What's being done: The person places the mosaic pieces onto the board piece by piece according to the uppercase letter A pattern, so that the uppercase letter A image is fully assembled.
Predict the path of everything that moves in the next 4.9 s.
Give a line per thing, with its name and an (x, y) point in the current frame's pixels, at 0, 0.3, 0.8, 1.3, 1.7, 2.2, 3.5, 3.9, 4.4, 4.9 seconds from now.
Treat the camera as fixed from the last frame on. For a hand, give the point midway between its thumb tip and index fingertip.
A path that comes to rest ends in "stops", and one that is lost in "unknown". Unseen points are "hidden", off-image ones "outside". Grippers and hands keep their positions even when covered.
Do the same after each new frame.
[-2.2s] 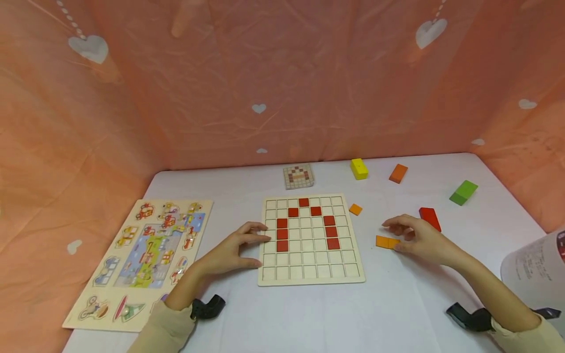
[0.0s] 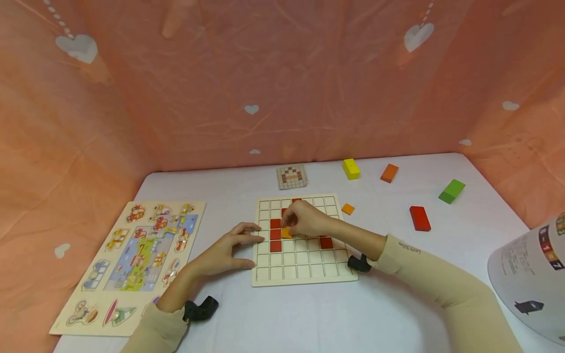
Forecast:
orange square mosaic tile: (348, 209) (348, 209) (348, 209) (347, 209) (349, 208) (334, 204) (299, 234) stops
right hand: (282, 232) (284, 234) (313, 206) (342, 208) (345, 209) (328, 206) (301, 242) (350, 230) (361, 239) (358, 242)

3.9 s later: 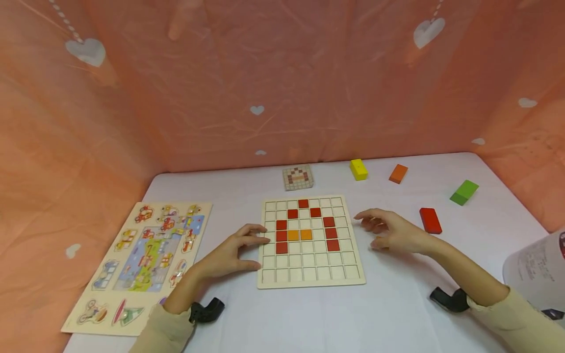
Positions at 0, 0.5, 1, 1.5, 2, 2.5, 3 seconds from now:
orange square mosaic tile: (382, 243) (382, 244) (380, 245) (326, 231) (319, 233) (318, 232) hidden
right hand: (358, 232) (369, 241) (366, 244) (322, 229) (312, 233) (302, 235) (295, 251)

